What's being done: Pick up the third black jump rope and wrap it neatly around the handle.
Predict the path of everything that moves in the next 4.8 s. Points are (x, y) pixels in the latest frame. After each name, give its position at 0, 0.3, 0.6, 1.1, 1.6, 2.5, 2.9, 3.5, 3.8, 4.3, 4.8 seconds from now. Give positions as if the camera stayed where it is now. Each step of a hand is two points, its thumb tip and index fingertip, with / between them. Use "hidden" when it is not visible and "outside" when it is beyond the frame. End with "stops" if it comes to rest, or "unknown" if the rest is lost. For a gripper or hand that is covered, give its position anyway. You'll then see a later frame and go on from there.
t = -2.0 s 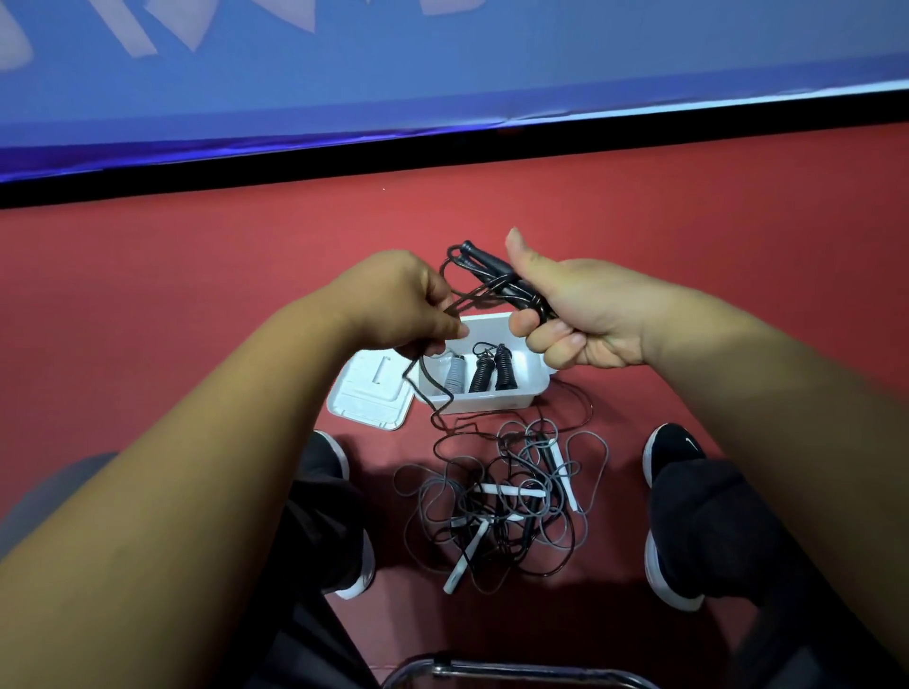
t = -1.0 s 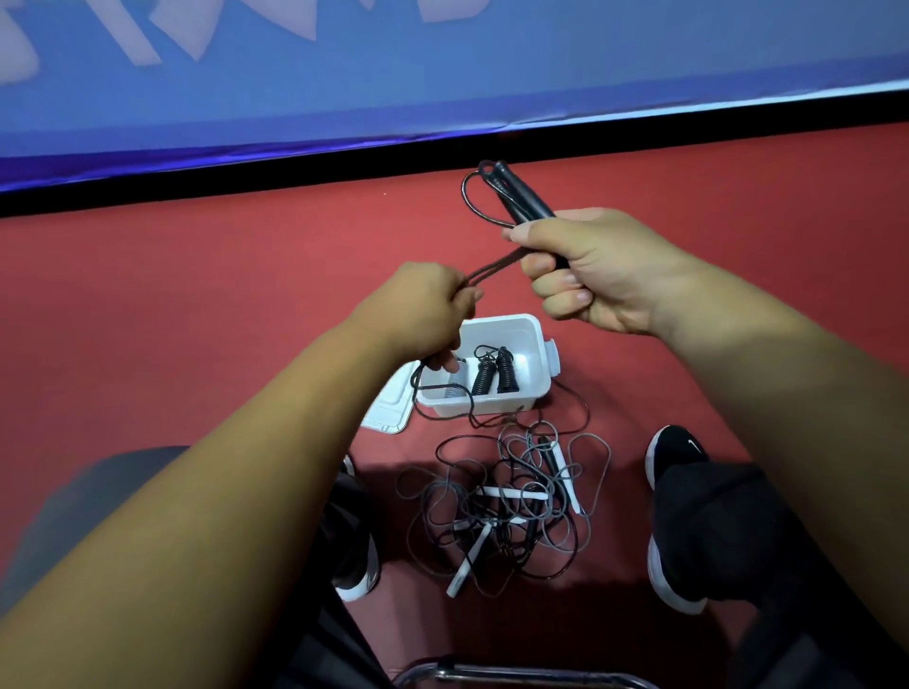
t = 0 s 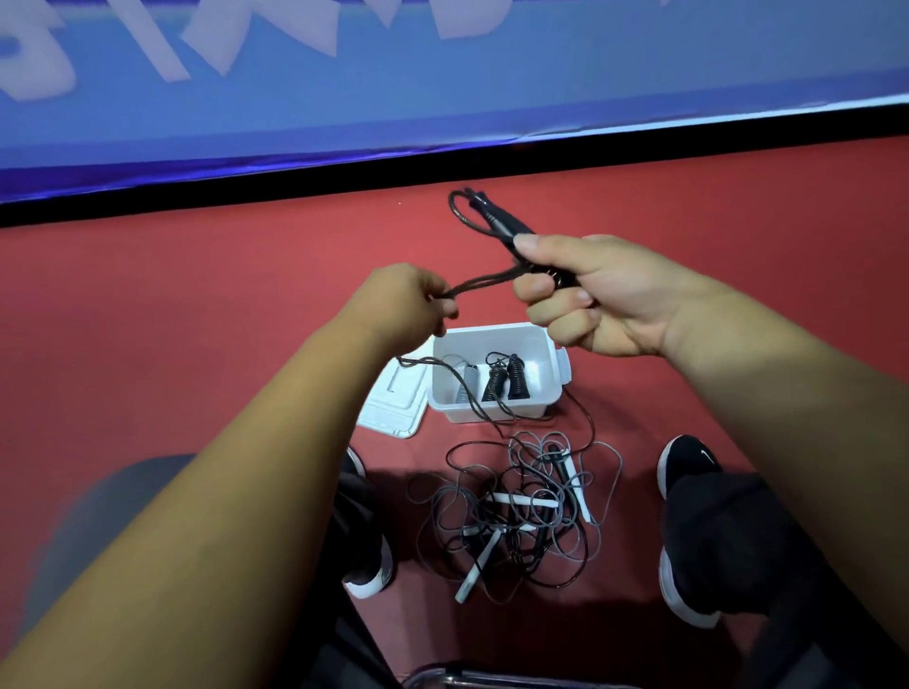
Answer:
black jump rope: (517, 244) (499, 327) (503, 360) (536, 284) (529, 265) (563, 243) (540, 239) (513, 303) (519, 304) (517, 318) (510, 318)
left hand: (447, 306)/(452, 319) (463, 282)/(474, 280) (483, 292)/(499, 281) (457, 330)/(481, 321) (478, 331)/(469, 313) (502, 318)/(510, 309) (491, 296)/(484, 327) (477, 271)/(493, 266) (480, 269)/(500, 260) (483, 292)/(495, 299) (478, 296)/(487, 311)
right hand: (520, 249)/(535, 263) (511, 366)/(485, 360) (512, 391)/(501, 380) (523, 314)/(529, 308) (525, 245)/(528, 277) (549, 238)/(551, 250) (517, 254)/(524, 254) (488, 323)/(486, 320) (511, 307)/(479, 329) (507, 319)/(490, 348) (498, 332)/(487, 353)

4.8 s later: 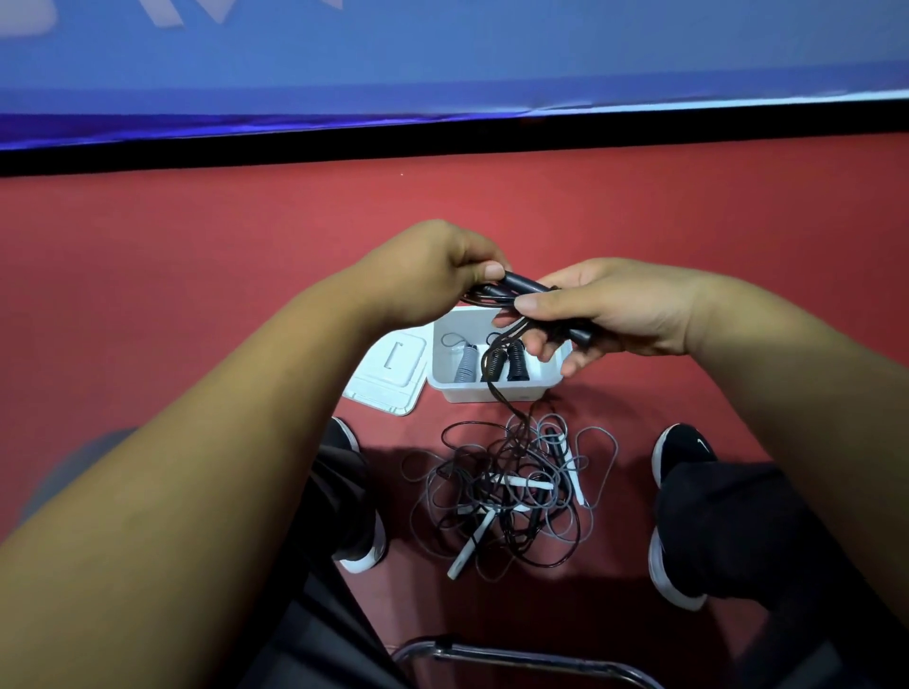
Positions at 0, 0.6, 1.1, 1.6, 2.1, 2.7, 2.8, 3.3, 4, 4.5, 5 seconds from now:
black jump rope: (528, 296) (527, 277) (550, 226) (531, 281) (526, 344) (545, 288) (545, 280) (569, 236) (569, 230) (563, 224) (584, 212)
left hand: (496, 270)/(503, 286) (496, 227)/(498, 249) (520, 308)/(538, 312) (495, 292)/(502, 292) (527, 292)/(540, 282) (491, 343)/(494, 341) (493, 336)/(489, 349) (536, 227)/(523, 244) (491, 235)/(498, 223) (486, 280)/(481, 276) (488, 270)/(496, 293)
right hand: (517, 309)/(502, 330) (518, 298)/(527, 309) (548, 243)/(541, 259) (537, 321)/(556, 320) (535, 381)/(541, 373) (548, 308)/(551, 306) (539, 303)/(551, 302) (583, 194)/(559, 257) (566, 206)/(560, 248) (553, 207)/(564, 236) (579, 205)/(592, 223)

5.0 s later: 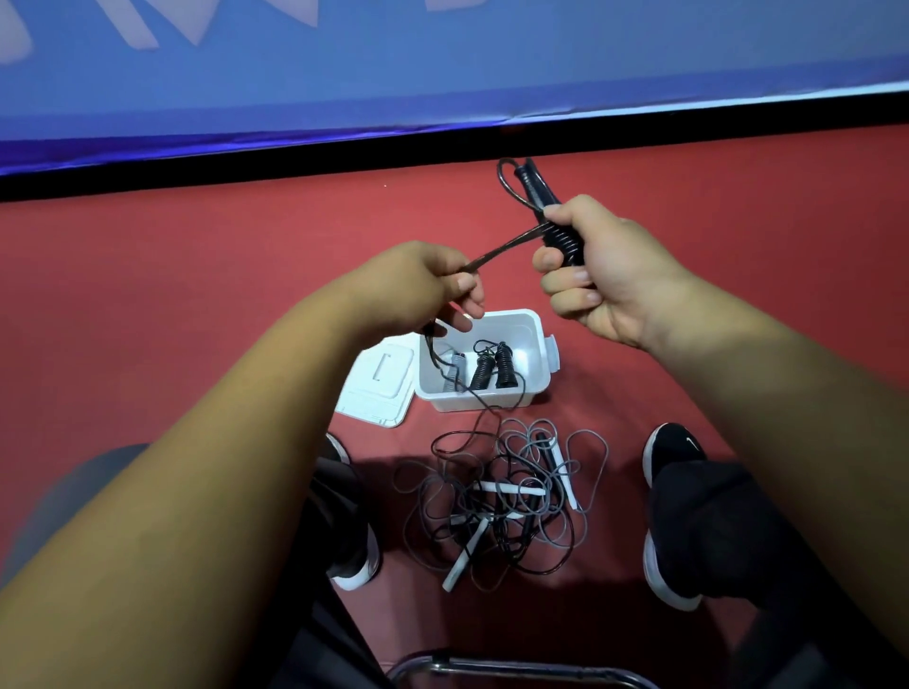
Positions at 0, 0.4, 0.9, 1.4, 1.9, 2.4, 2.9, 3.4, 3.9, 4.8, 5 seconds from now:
black jump rope: (551, 222) (514, 246) (484, 354) (535, 282) (521, 276) (549, 244) (513, 277) (508, 283) (504, 290) (545, 246) (545, 247)
left hand: (461, 282)/(470, 305) (450, 298)/(451, 314) (476, 283)/(480, 284) (474, 280)/(489, 272) (467, 297)/(459, 324) (484, 275)/(497, 280) (467, 241)/(483, 238) (459, 259)/(474, 261) (464, 255)/(479, 264) (505, 269)/(532, 288) (504, 291)/(516, 297)
right hand: (546, 215)/(559, 232) (511, 238)/(527, 259) (488, 365)/(466, 369) (516, 297)/(525, 308) (524, 238)/(514, 283) (543, 219)/(546, 248) (481, 286)/(511, 293) (479, 287)/(497, 310) (485, 288)/(499, 303) (530, 228)/(540, 245) (533, 223)/(540, 245)

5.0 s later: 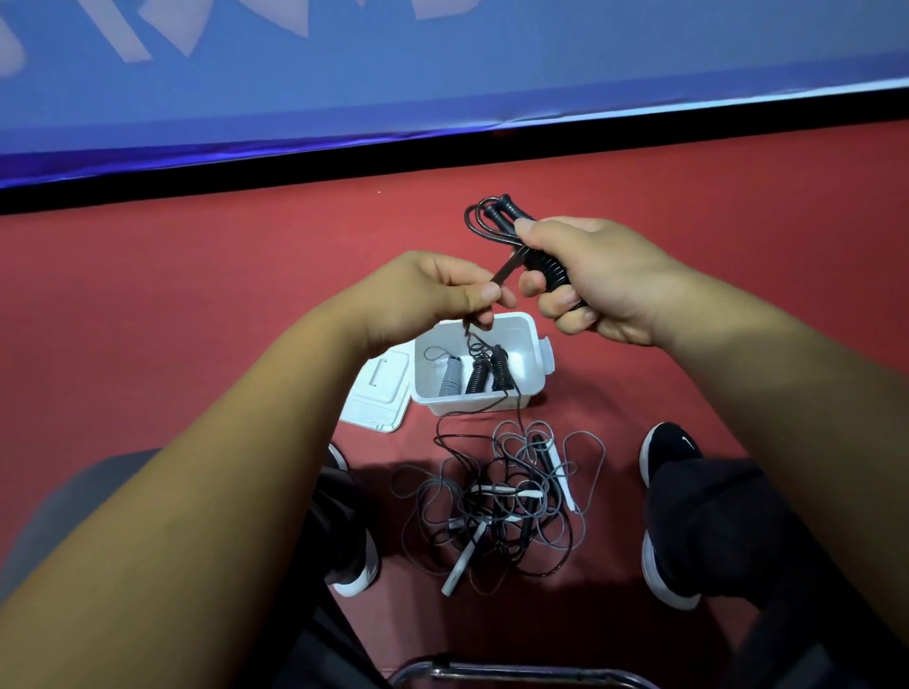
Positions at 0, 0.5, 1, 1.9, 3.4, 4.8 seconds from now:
black jump rope: (531, 251) (510, 304) (494, 362) (509, 289) (500, 350) (526, 285)
left hand: (492, 295)/(505, 301) (468, 312)/(458, 318) (490, 302)/(495, 285) (466, 299)/(458, 322) (467, 311)/(472, 309) (473, 262)/(491, 293)
right hand: (519, 228)/(527, 249) (486, 281)/(473, 305) (472, 364)/(478, 380) (501, 246)/(496, 286) (477, 325)/(447, 381) (510, 235)/(493, 279)

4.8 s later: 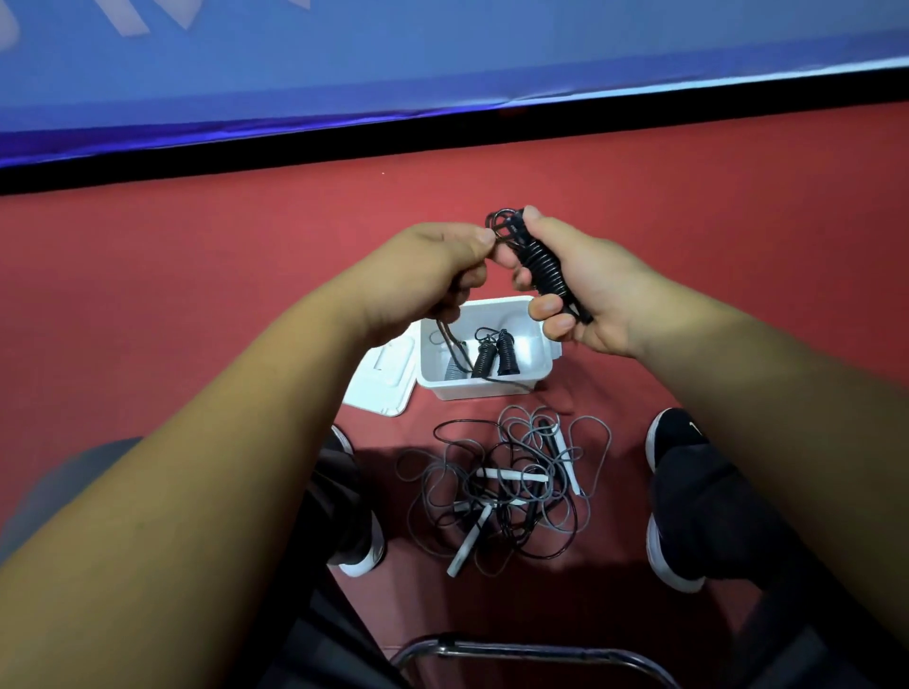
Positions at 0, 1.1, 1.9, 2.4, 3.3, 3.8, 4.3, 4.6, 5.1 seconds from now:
black jump rope: (540, 264) (522, 283) (518, 334) (522, 297) (535, 287) (526, 280) (517, 328) (515, 344) (520, 302)
left hand: (486, 240)/(503, 272) (459, 303)/(461, 313) (469, 279)/(484, 278) (465, 300)/(447, 294) (483, 288)/(467, 316) (467, 307)/(483, 300) (459, 308)/(475, 308) (478, 291)/(482, 281) (472, 300)/(462, 283)
right hand: (524, 212)/(505, 258) (499, 244)/(495, 292) (482, 298)/(480, 340) (501, 250)/(494, 285) (508, 234)/(507, 291) (504, 240)/(493, 283) (482, 301)/(474, 358) (470, 311)/(470, 354) (500, 243)/(488, 277)

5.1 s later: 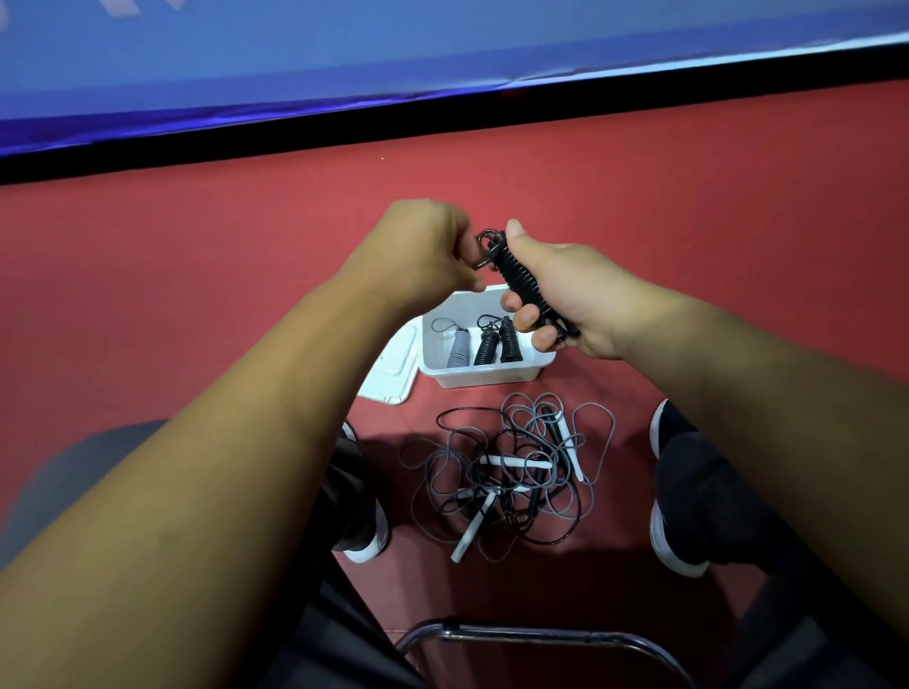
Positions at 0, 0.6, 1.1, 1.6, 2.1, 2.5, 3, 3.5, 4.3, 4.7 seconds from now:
black jump rope: (524, 286) (541, 268) (547, 268) (534, 259) (516, 347) (529, 331) (535, 298) (538, 291) (535, 296) (516, 299)
left hand: (475, 284)/(464, 267) (477, 287)/(483, 276) (479, 246)/(478, 258) (476, 289)/(467, 281) (467, 302)/(477, 299) (468, 281)/(480, 275) (480, 294)/(493, 272) (489, 278)/(484, 296) (494, 280)/(497, 289) (475, 316)/(456, 315)
right hand: (504, 224)/(491, 260) (522, 212)/(513, 254) (529, 214)/(522, 258) (514, 209)/(498, 261) (476, 318)/(454, 381) (488, 284)/(492, 332) (503, 225)/(497, 278) (523, 236)/(501, 277) (523, 253)/(502, 288) (497, 258)/(487, 288)

